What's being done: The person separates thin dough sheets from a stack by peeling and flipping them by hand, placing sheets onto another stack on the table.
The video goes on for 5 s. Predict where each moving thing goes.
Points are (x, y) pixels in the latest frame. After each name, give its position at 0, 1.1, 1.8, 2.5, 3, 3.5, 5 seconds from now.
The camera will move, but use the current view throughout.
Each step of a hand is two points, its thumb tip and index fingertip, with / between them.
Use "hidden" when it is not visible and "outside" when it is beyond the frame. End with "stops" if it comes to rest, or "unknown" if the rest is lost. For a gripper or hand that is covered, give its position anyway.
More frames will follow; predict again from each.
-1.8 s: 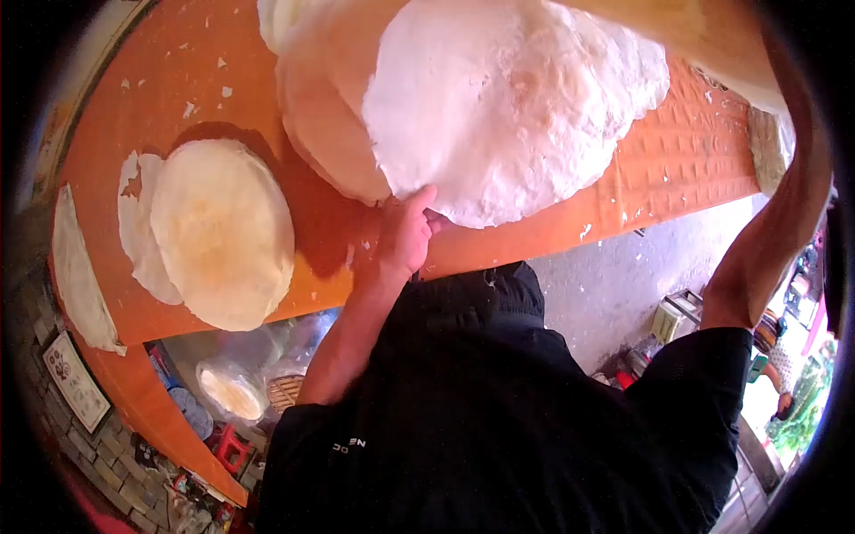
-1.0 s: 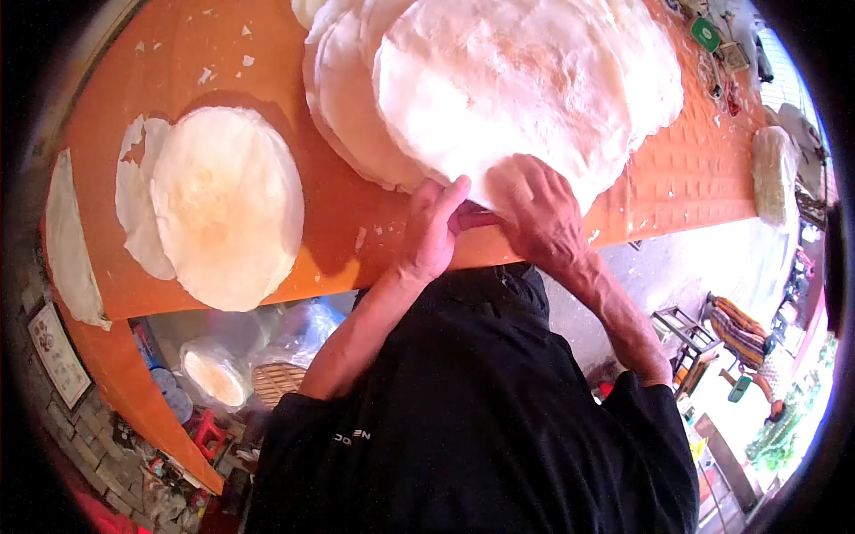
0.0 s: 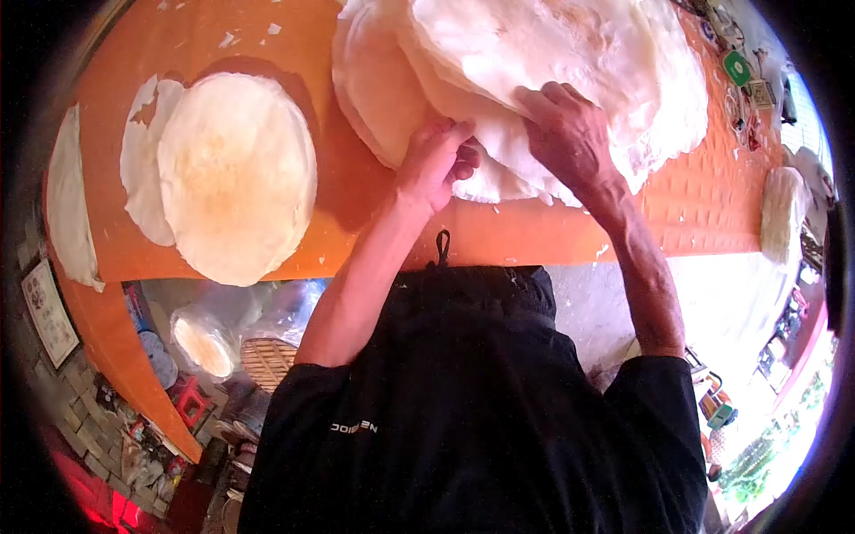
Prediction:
bunch of thin round dough sheets: (534, 47) (527, 53) (506, 92) (505, 76) (503, 84) (502, 59) (237, 174)
left hand: (467, 125)/(470, 129) (495, 118)/(487, 104) (451, 145)/(467, 140) (447, 168)/(462, 168) (459, 178)/(469, 164) (489, 201)/(490, 182) (156, 256)/(157, 246)
right hand: (535, 120)/(527, 106) (528, 127)/(527, 103) (739, 71)/(736, 59) (468, 175)/(477, 164) (465, 169)/(468, 128) (467, 171)/(469, 141) (257, 64)/(264, 54)

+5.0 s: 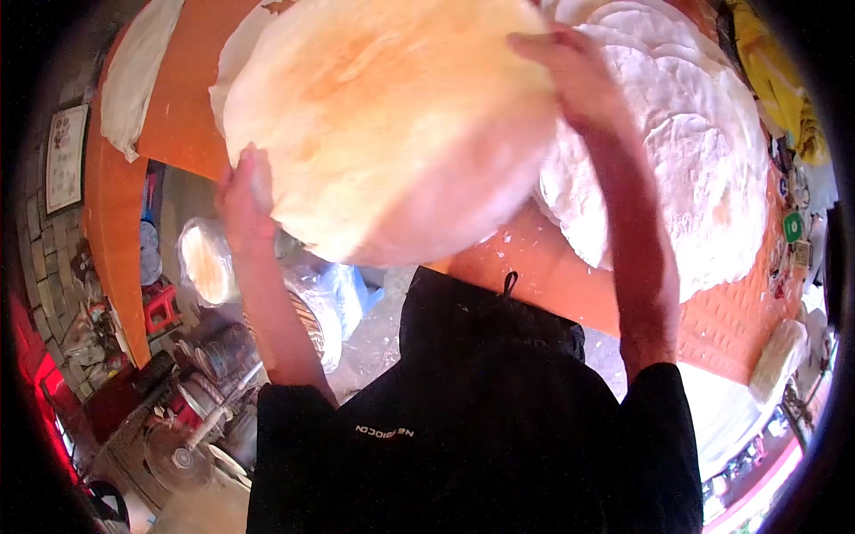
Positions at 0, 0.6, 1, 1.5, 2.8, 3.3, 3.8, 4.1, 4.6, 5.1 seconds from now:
bunch of thin round dough sheets: (390, 120) (359, 129) (355, 119) (378, 120) stops
bunch of thin round dough sheets: hidden hidden (688, 208) (697, 214) (661, 180) (671, 186) (675, 182) (678, 183) (686, 178) (676, 186)
left hand: (250, 151)/(252, 142) (268, 176)/(269, 170) (256, 185)/(259, 179) (452, 176)/(449, 157) (579, 227)/(568, 210) (608, 235)/(605, 203) (613, 231)/(610, 204) (607, 226)/(606, 206) (613, 228)/(611, 215) (607, 235)/(608, 215)
right hand: (517, 45)/(511, 38) (435, 80)/(451, 62) (602, 202)/(626, 169) (672, 294)/(683, 268) (622, 241)/(625, 228) (621, 246)/(637, 226) (625, 238)/(638, 221) (622, 244)/(635, 222) (687, 230)/(685, 231) (630, 250)/(632, 239)

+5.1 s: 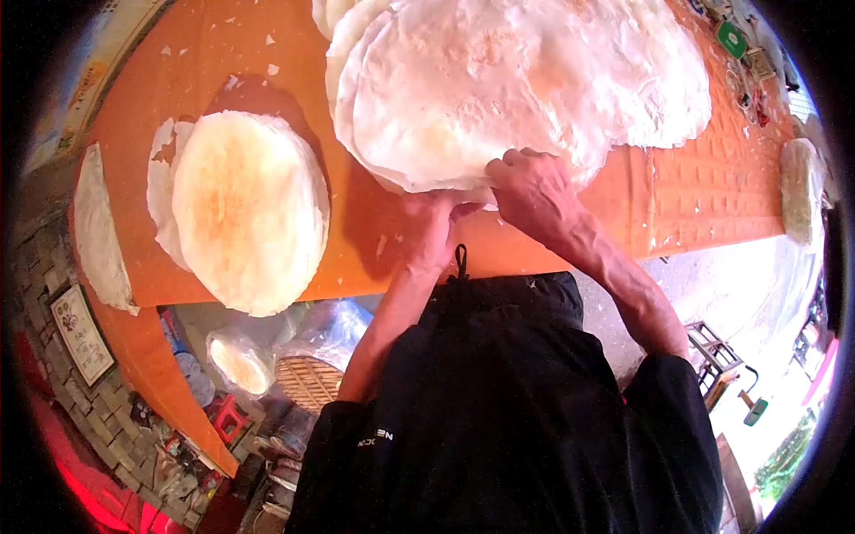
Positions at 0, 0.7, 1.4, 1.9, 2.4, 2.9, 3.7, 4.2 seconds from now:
bunch of thin round dough sheets: (474, 93) (458, 103) (479, 87) (453, 94) (466, 92) (481, 85) (479, 86) (474, 82)
left hand: (462, 188)/(458, 166) (394, 163)/(405, 139) (382, 127)/(395, 116) (354, 152)/(374, 124) (340, 151)/(371, 121) (349, 143)/(375, 118) (426, 144)/(439, 128) (407, 190)/(411, 183)
right hand: (501, 185)/(496, 173) (477, 201)/(490, 152) (605, 75)/(603, 82) (573, 120)/(570, 131) (578, 141)/(590, 142) (589, 112)/(597, 130) (499, 185)/(495, 131) (536, 156)/(522, 149)

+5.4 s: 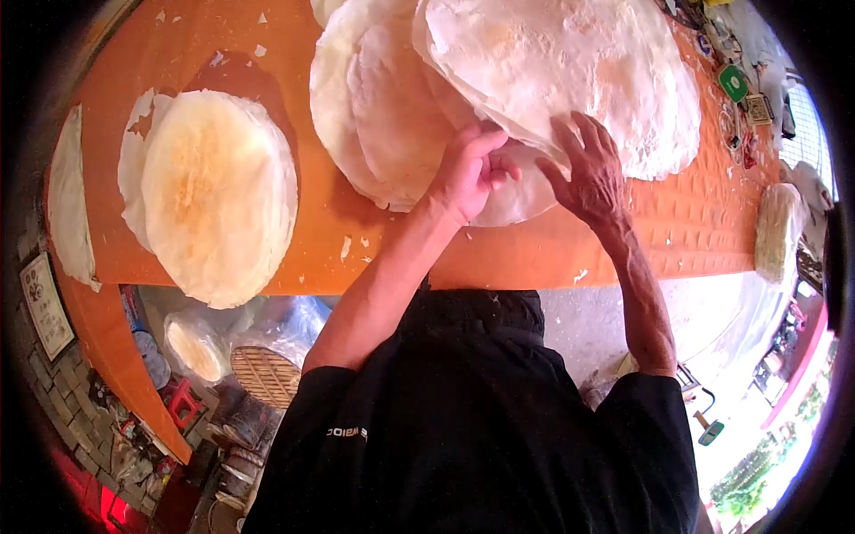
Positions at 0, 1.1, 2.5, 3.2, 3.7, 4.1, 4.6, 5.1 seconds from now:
bunch of thin round dough sheets: (541, 67) (534, 52) (488, 95) (437, 126) (425, 115) (420, 120) (185, 208) (215, 204)
left hand: (501, 134)/(511, 131) (498, 147)/(505, 139) (450, 173)/(436, 153) (257, 175)/(292, 145) (320, 157)/(316, 146) (310, 161)/(300, 146) (143, 282)/(143, 265) (174, 276)/(174, 263)
right hand: (548, 154)/(553, 120) (592, 116)/(585, 103) (401, 145)/(427, 120) (599, 21)/(560, 3) (541, 78)/(538, 86) (552, 52)/(549, 47) (213, 111)/(218, 95) (238, 146)/(260, 105)

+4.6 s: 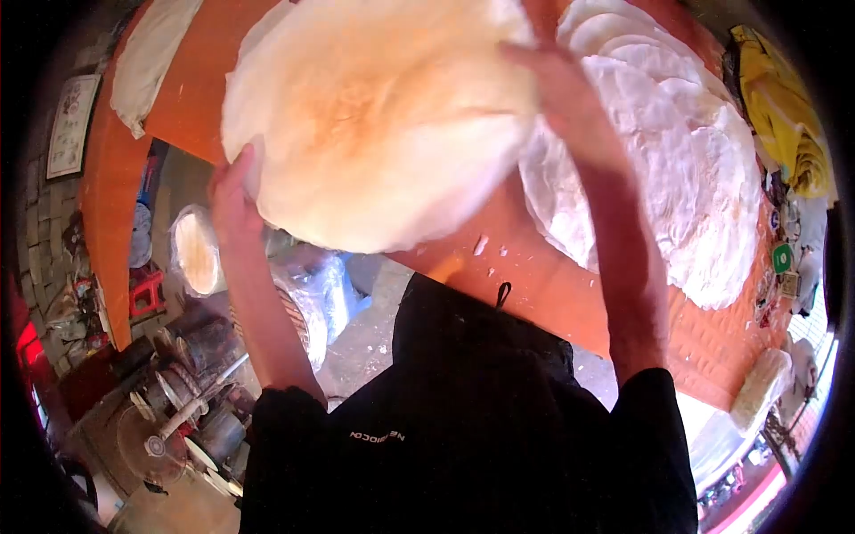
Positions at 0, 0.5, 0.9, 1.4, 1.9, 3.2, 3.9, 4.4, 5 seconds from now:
bunch of thin round dough sheets: (374, 109) (367, 127) (371, 133) (383, 125) stops
bunch of thin round dough sheets: hidden (606, 167) (606, 167) (606, 167) (644, 180) (673, 187) (681, 216) (675, 200) (667, 204)
left hand: (254, 149)/(257, 133) (269, 168)/(271, 156) (279, 167)/(277, 158) (257, 177)/(259, 172) (529, 232)/(527, 220) (645, 225)/(648, 217) (645, 239)/(640, 227) (639, 222)/(636, 221) (644, 225)/(645, 225)
right hand: (515, 62)/(509, 50) (448, 96)/(477, 76) (451, 68)/(463, 56) (671, 195)/(684, 194) (722, 220)/(710, 208) (657, 243)/(672, 226) (786, 255)/(783, 262) (691, 266)/(690, 266) (661, 282)/(670, 273)

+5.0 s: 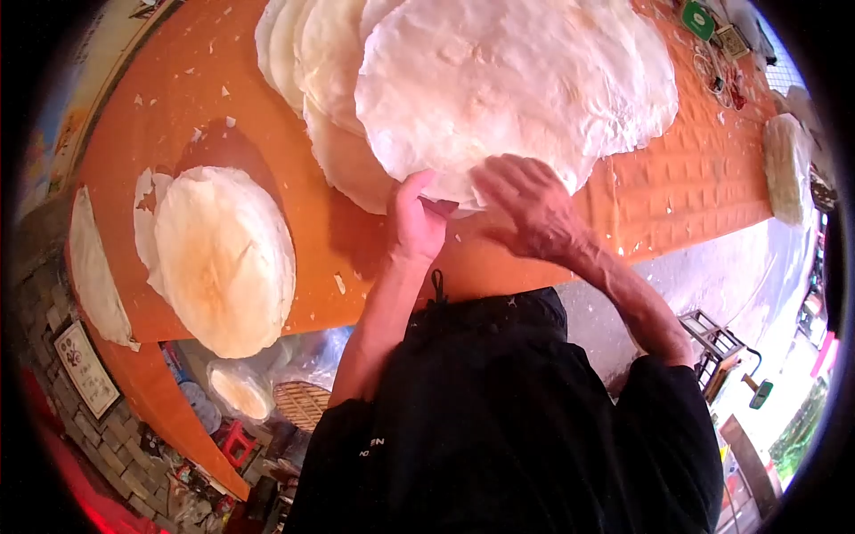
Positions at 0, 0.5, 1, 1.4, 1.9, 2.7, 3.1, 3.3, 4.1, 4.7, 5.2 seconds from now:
bunch of thin round dough sheets: (474, 93) (542, 62) (546, 53) (545, 62) (487, 46) (488, 35) (481, 47) (478, 41) (427, 49) (422, 61) (434, 112)
left hand: (421, 162)/(437, 151) (460, 134)/(466, 130) (493, 126)/(493, 124) (508, 119)/(513, 115) (450, 136)/(456, 134) (470, 134)/(470, 121) (472, 131)/(480, 120) (449, 147)/(454, 138) (360, 123)/(367, 121) (372, 103)/(376, 91) (435, 188)/(439, 170)
right hand: (497, 194)/(497, 177) (633, 23)/(624, 7) (570, 115)/(563, 106) (552, 143)/(556, 113) (630, 33)/(634, 34) (513, 104)/(496, 89) (502, 132)/(503, 94) (537, 98)/(523, 77) (449, 97)/(443, 96) (373, 126)/(391, 79) (523, 88)/(526, 76)

